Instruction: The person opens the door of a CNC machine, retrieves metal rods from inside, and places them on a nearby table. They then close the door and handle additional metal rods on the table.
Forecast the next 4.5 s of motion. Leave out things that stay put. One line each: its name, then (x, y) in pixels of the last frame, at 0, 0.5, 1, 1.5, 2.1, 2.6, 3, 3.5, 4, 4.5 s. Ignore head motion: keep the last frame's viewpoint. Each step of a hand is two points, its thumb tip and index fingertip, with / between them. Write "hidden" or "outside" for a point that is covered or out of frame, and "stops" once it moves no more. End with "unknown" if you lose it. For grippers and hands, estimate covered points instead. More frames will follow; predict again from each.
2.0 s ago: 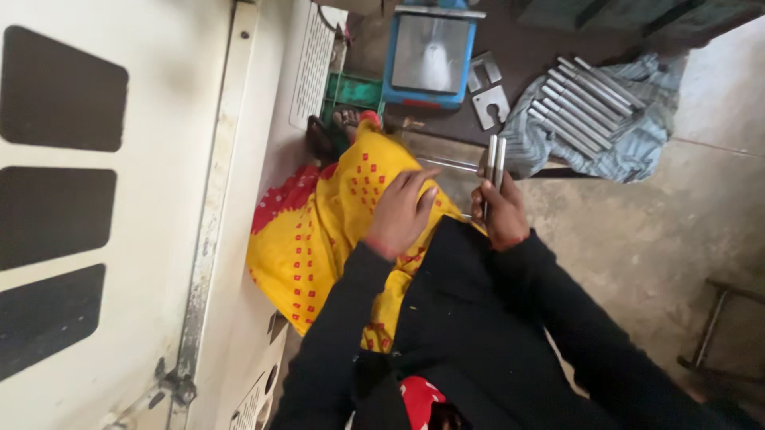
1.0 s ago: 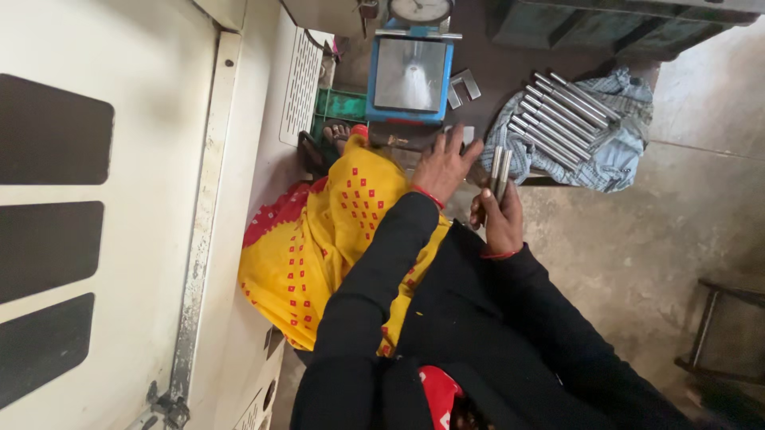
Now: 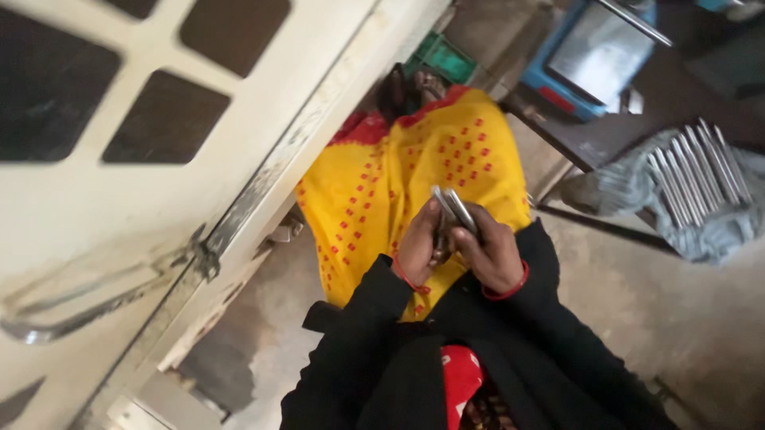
pair of machined steel rods: (457, 215) (425, 233) (444, 242) (415, 238) (423, 229) (414, 234) (454, 244) (415, 235) (418, 235) (424, 237)
square gauge plate with keyhole slot: (442, 233) (409, 236) (400, 238) (401, 245) (402, 236) (401, 241) (410, 237) (405, 239) (398, 232) (415, 240)
left hand: (429, 204)/(455, 215) (397, 208)/(417, 213) (385, 212)/(406, 220) (388, 216)/(406, 224) (385, 215)/(403, 220) (386, 217)/(407, 226) (398, 213)/(413, 221) (394, 214)/(411, 222) (383, 209)/(405, 218) (402, 214)/(419, 222)
right hand: (457, 230)/(454, 207) (428, 244)/(431, 227) (417, 251)/(433, 237) (420, 249)/(422, 236) (421, 249)/(419, 222) (418, 247)/(420, 234) (416, 258)/(434, 243) (421, 245)/(418, 232) (422, 248)/(415, 219) (420, 258)/(416, 227)

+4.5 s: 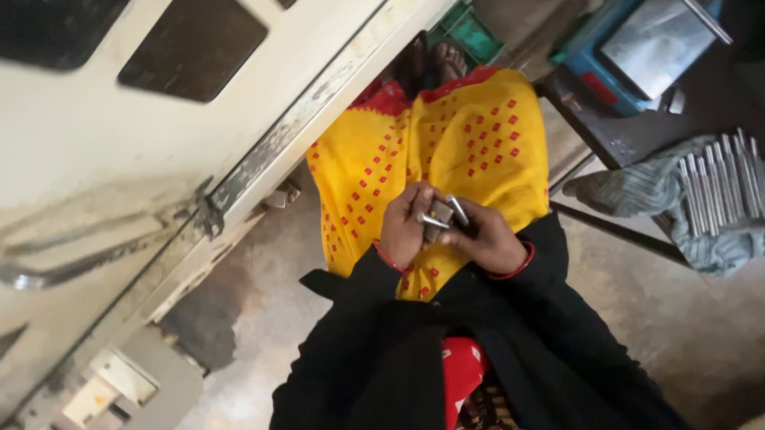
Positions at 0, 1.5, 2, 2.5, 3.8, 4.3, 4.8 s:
square gauge plate with keyhole slot: (436, 220) (474, 216) (464, 210) (445, 208) (451, 211) (442, 202) (582, 187)
single steel rod: (758, 174) (758, 174) (758, 174) (759, 168) (650, 166) (416, 218) (436, 221)
single steel rod: (748, 173) (748, 173) (748, 173) (751, 165) (641, 165) (405, 217) (427, 218)
left hand: (426, 191)/(441, 202) (470, 188)/(477, 197) (462, 181)/(469, 191) (441, 181)/(449, 190) (446, 187)/(452, 185) (421, 188)/(431, 186) (440, 193)/(451, 193)
right hand: (440, 239)/(439, 206) outside outside (738, 176)/outside (635, 188)/(654, 180) (457, 225)/(462, 202) (595, 183)/(583, 179)

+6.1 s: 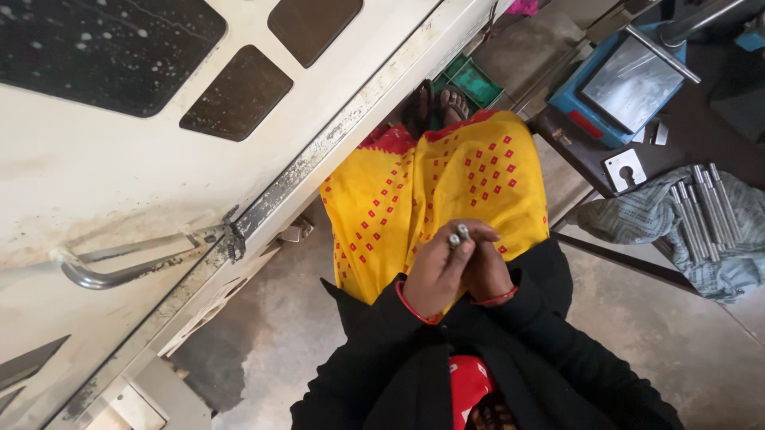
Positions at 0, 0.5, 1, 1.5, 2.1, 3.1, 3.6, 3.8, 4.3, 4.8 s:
single steel rod: (464, 234) (456, 237) (462, 254) (526, 221) (521, 203) (305, 256) (124, 300) (157, 280) (155, 269) (154, 255)
single steel rod: (454, 242) (437, 242) (444, 263) (326, 301) (174, 297) (181, 284) (163, 313) (100, 352) outside outside
left hand: (469, 239)/(486, 231) (446, 238)/(452, 218) (447, 275)/(438, 258) (334, 306)/(337, 290) (163, 280)/(182, 269) (175, 276)/(178, 273) (153, 297)/(167, 283) (85, 330)/(55, 316) outside outside
right hand: (476, 226)/(448, 229) (456, 239)/(439, 247) (457, 257)/(454, 247) (561, 205)/(551, 215) (550, 201)/(527, 215) (357, 187)/(353, 189) (117, 309)/(101, 290) (100, 293)/(138, 293) (114, 284)/(142, 287) (125, 277)/(139, 273)

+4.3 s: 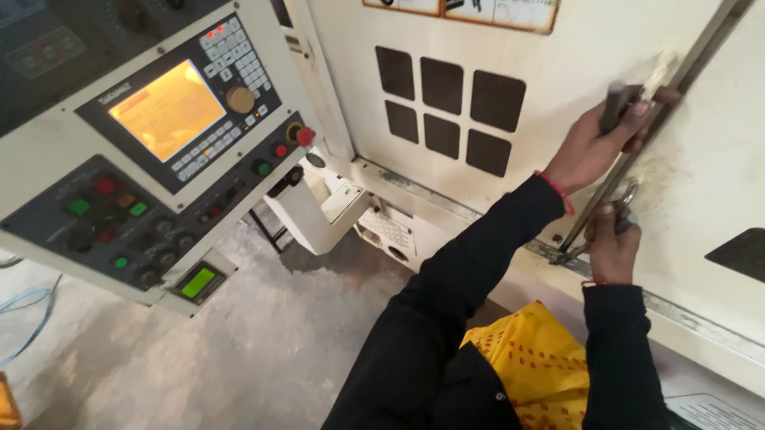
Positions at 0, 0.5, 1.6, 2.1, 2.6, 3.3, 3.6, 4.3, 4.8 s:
single steel rod: (612, 109) (615, 125) (613, 128) (614, 133) (607, 141) (602, 144) stops
left hand: (645, 115)/(665, 106) (644, 127)/(657, 131) (641, 128)/(652, 138) (640, 134)/(651, 138) (638, 141)/(654, 130) (637, 136)/(650, 128) (639, 135)/(651, 125) stops

